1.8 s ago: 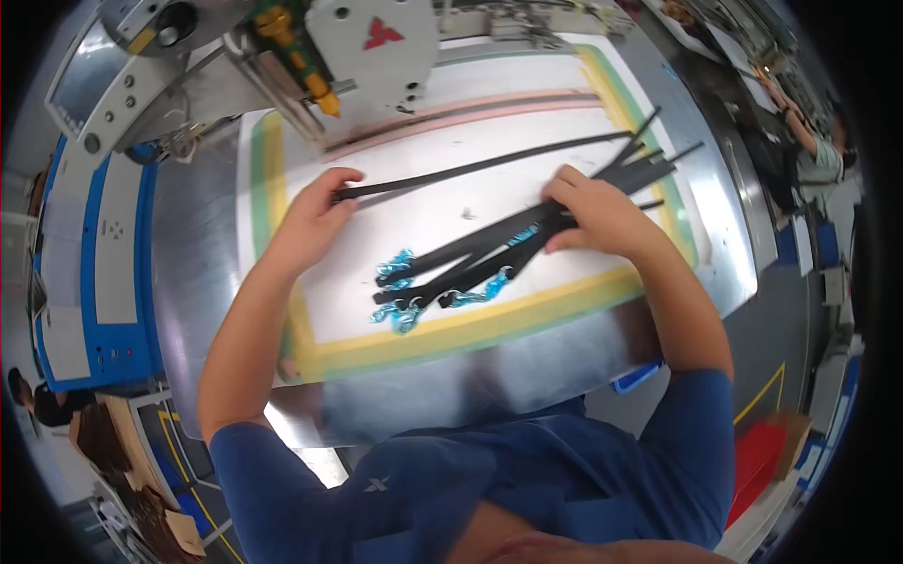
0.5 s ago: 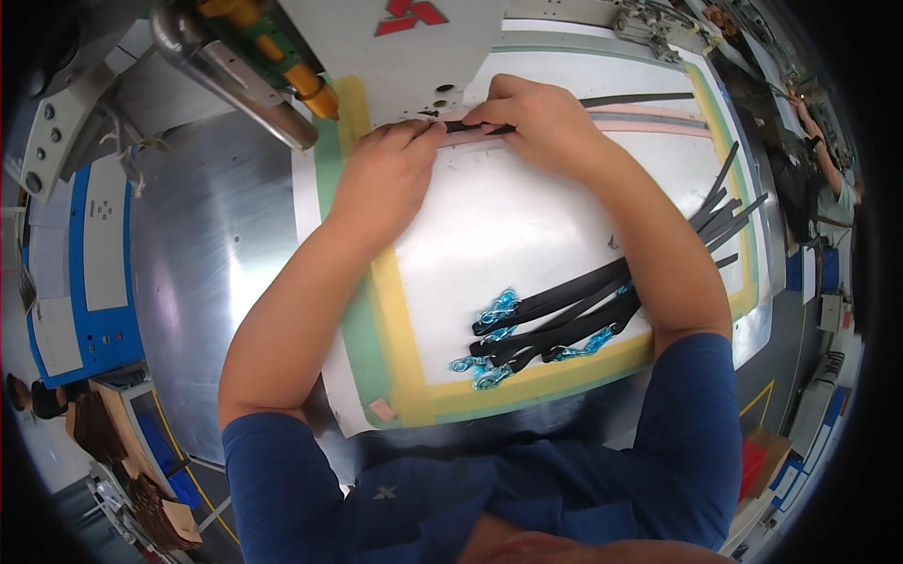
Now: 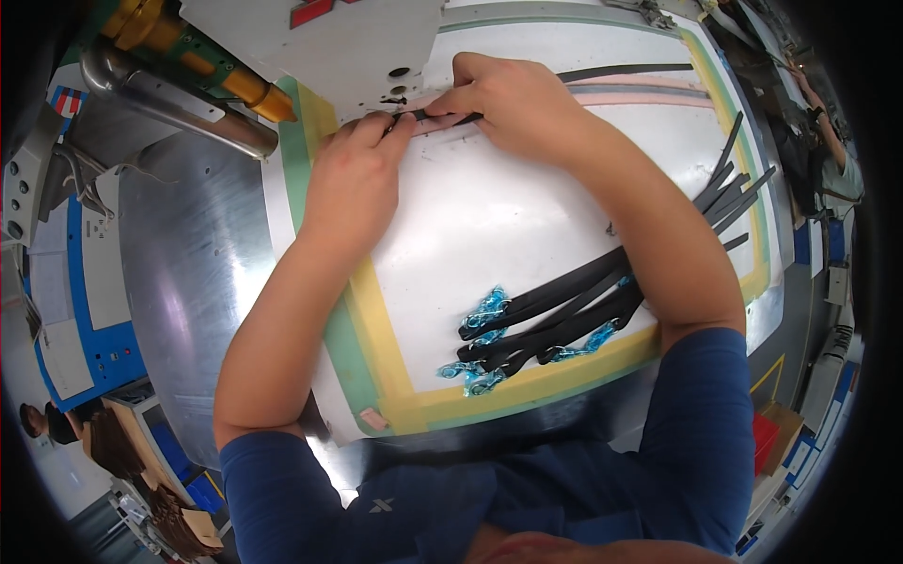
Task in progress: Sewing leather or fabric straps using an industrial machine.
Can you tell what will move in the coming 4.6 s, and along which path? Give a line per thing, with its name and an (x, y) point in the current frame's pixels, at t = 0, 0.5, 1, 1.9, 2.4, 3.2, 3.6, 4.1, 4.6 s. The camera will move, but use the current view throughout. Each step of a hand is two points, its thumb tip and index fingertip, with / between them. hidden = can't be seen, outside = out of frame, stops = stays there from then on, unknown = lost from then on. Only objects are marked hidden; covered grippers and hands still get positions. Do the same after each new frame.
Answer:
black strap with blue clasp: (576, 75) (609, 75) (541, 89) (581, 87) (578, 93) (573, 90) stops
small black thread snips: (470, 120) (452, 70) hidden hidden (480, 124) (461, 128) stops
left hand: (384, 156)/(405, 119) (387, 155)/(412, 117) (379, 154)/(406, 111) (388, 141)/(409, 103) (405, 170)/(404, 140) (415, 167)/(394, 118) (415, 164)/(394, 114) stops
right hand: (480, 108)/(439, 111) (445, 93)/(452, 79) (569, 83)/(584, 55) (720, 107)/(713, 97) (480, 129)/(464, 108) (472, 130)/(453, 116) stops

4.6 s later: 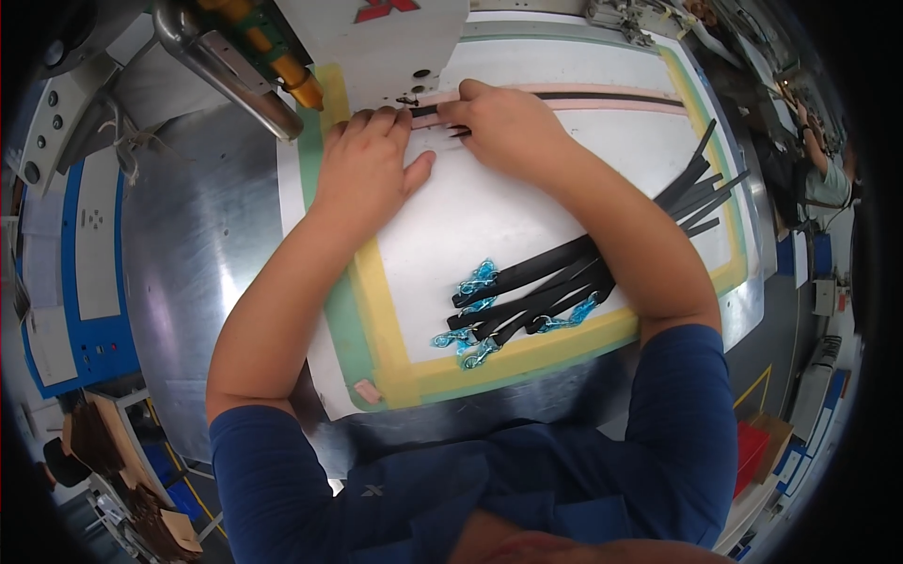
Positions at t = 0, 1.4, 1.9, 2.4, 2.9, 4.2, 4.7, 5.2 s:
black strap with blue clasp: (550, 96) (574, 95) (570, 89) (564, 91) (555, 90) (478, 102) (454, 107) (444, 109)
small black thread snips: (460, 131) (489, 122) (534, 111) hidden hidden hidden (590, 112) (575, 121)
left hand: (422, 157)/(402, 113) (444, 148)/(423, 114) (468, 143)/(441, 103) (492, 142)/(463, 101) (521, 140)/(485, 100) (563, 154)/(522, 100) (570, 159)/(528, 100) (571, 159)/(536, 96)
right hand: (472, 134)/(450, 117) (506, 129)/(482, 108) (554, 114)/(530, 101) (559, 119)/(544, 108) (598, 116)/(583, 107) (627, 118)/(609, 104) (607, 116)/(587, 105) (591, 122)/(573, 111)

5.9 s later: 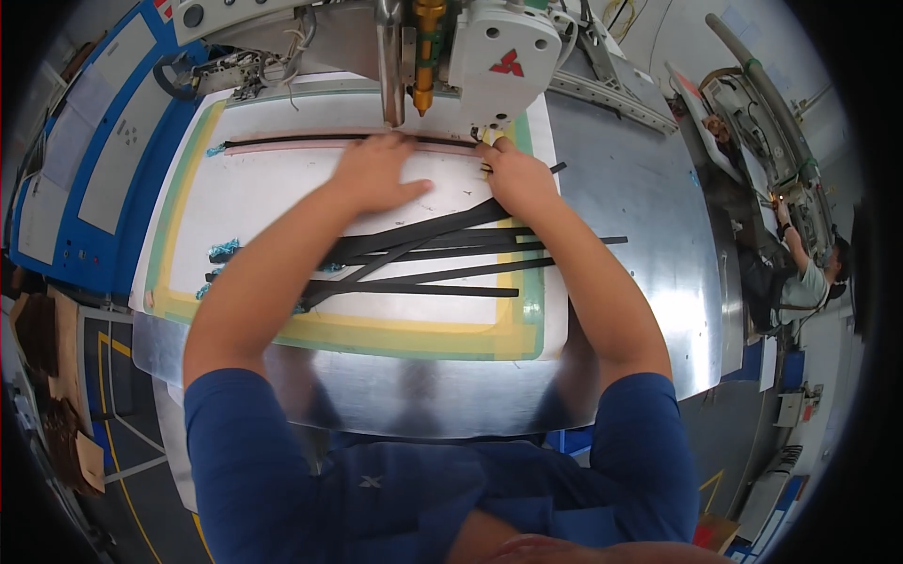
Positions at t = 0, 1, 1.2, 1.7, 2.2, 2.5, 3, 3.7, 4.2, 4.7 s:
black strap with blue clasp: (346, 137) (392, 138) (391, 137) (391, 136) (399, 136) (423, 138) (503, 145) (556, 156) stops
bunch of black straps with blue clasps: (395, 251) (395, 251) (395, 251) (395, 251) (395, 251) (447, 267) (504, 258) (545, 271) stops
left hand: (425, 186)/(408, 145) (287, 168)/(275, 139) unknown
right hand: (496, 168)/(481, 153) (532, 160)/(527, 141) (535, 158)/(528, 145) (526, 173)/(517, 153) (528, 178)/(528, 155) (527, 307)/(515, 243) (560, 254)/(555, 221) (512, 171)/(502, 157) (511, 174)/(504, 162) (499, 178)/(482, 151)

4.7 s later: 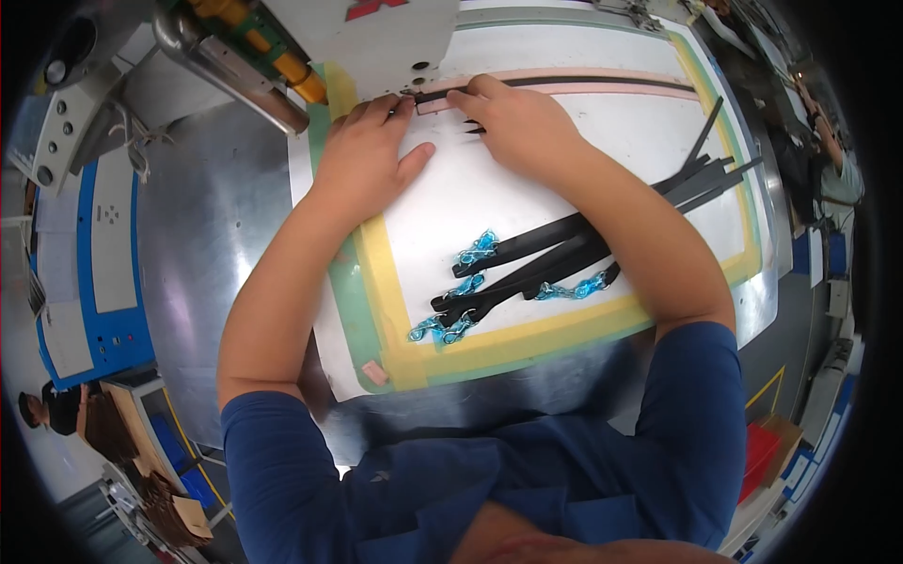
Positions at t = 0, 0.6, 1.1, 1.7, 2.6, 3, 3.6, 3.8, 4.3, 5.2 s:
black strap with blue clasp: (553, 80) (551, 81) (551, 80) (557, 83) (571, 79) (573, 77) (547, 79) stops
left hand: (424, 146)/(404, 100) (429, 146)/(407, 101) (432, 144)/(407, 99) (443, 146)/(412, 102) (445, 142)/(423, 100) (466, 130)/(440, 94) (494, 125)/(467, 90) (506, 123)/(479, 87) (533, 125)/(503, 83) (590, 123)/(555, 78)
right hand: (492, 126)/(459, 97) (491, 123)/(460, 97) (493, 120)/(460, 95) (486, 118)/(463, 100) (533, 106)/(501, 87) (547, 105)/(514, 86) (578, 98)/(551, 83) (589, 100)/(561, 83) (603, 100)/(577, 88) (666, 102)/(644, 87)

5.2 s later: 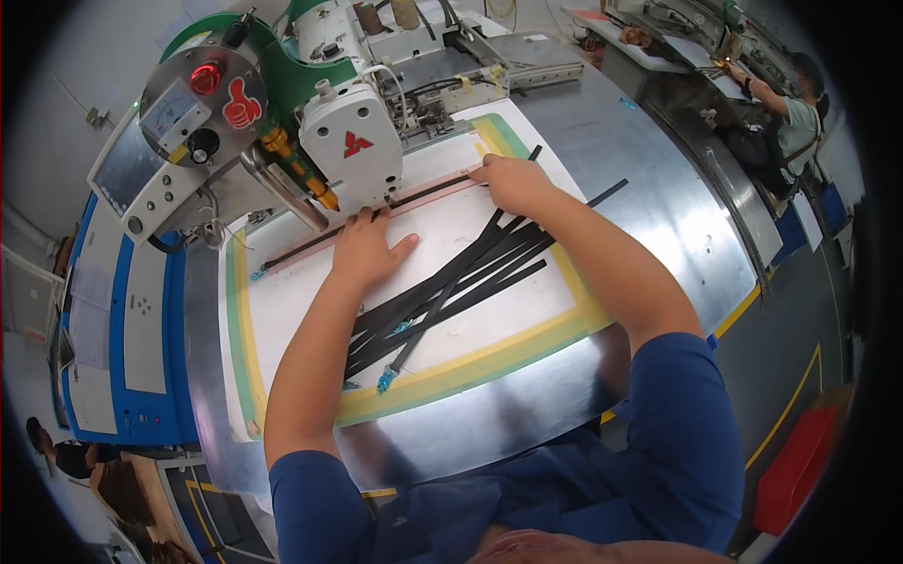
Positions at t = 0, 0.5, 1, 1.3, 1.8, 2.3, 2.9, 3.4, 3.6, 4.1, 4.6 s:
black strap with blue clasp: (375, 214) (361, 219) (374, 216) (363, 222) (354, 226) (333, 241) (318, 246) (331, 318) (331, 325) (315, 326) (677, 156)
bunch of black straps with blue clasps: (443, 286) (443, 286) (443, 286) (443, 286) (443, 286) (443, 286) (443, 286) (443, 286) (443, 286) (443, 286) (429, 300)
small black thread snips: hidden hidden hidden hidden hidden (464, 216) (482, 207) (452, 207) (431, 203) (431, 232) hidden
left hand: (411, 239)/(387, 210) (432, 232)/(404, 206) (446, 229)/(420, 199) (456, 225)/(429, 195) (456, 226)/(429, 195) (244, 285)/(230, 284) (196, 323)/(209, 336) (226, 428)/(242, 441) (229, 437)/(244, 445) (215, 422)/(226, 419) (310, 358)/(300, 340)
right hand: (498, 184)/(477, 179) (488, 188)/(473, 183) (483, 199)/(469, 194) (485, 203)/(468, 196) (480, 209)/(463, 199) (477, 219)/(464, 209) (481, 218)/(475, 199) (467, 210)/(454, 200) (452, 211)/(440, 207) (431, 244)/(432, 234) (826, 122)/(819, 111)

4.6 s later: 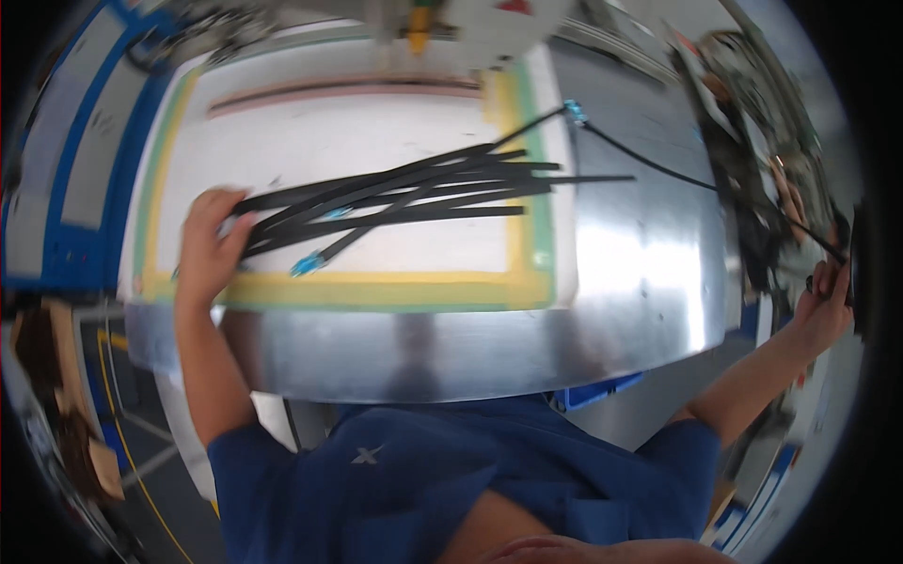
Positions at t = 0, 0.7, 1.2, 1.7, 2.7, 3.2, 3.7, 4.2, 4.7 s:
black strap with blue clasp: (705, 185) (707, 386) hidden hidden hidden hidden hidden hidden hidden
bunch of black straps with blue clasps: (395, 197) (367, 163) (381, 195) (355, 211) (276, 218) stops
black strap with blue clasp: hidden hidden hidden (351, 186) (289, 180) (271, 124) (351, 121) (352, 117) (353, 108)
small black thread snips: hidden hidden hidden (433, 242) (258, 213) (267, 126) (280, 120) stops
left hand: (243, 219)/(240, 196) (200, 203)/(198, 180) (212, 219)/(211, 205) (223, 215)/(228, 197) (219, 220)/(224, 197) (238, 150)/(238, 146) (253, 150)/(254, 110) (238, 126)/(249, 111) (237, 127)/(251, 113)
right hand: (849, 262)/(848, 249) (758, 373)/(758, 380) (740, 361)/(745, 363) (428, 252)/(412, 216) (258, 214)/(252, 203) (264, 129)/(255, 121) (277, 127)/(274, 115) (291, 108)/(277, 107) (293, 110)/(270, 111)

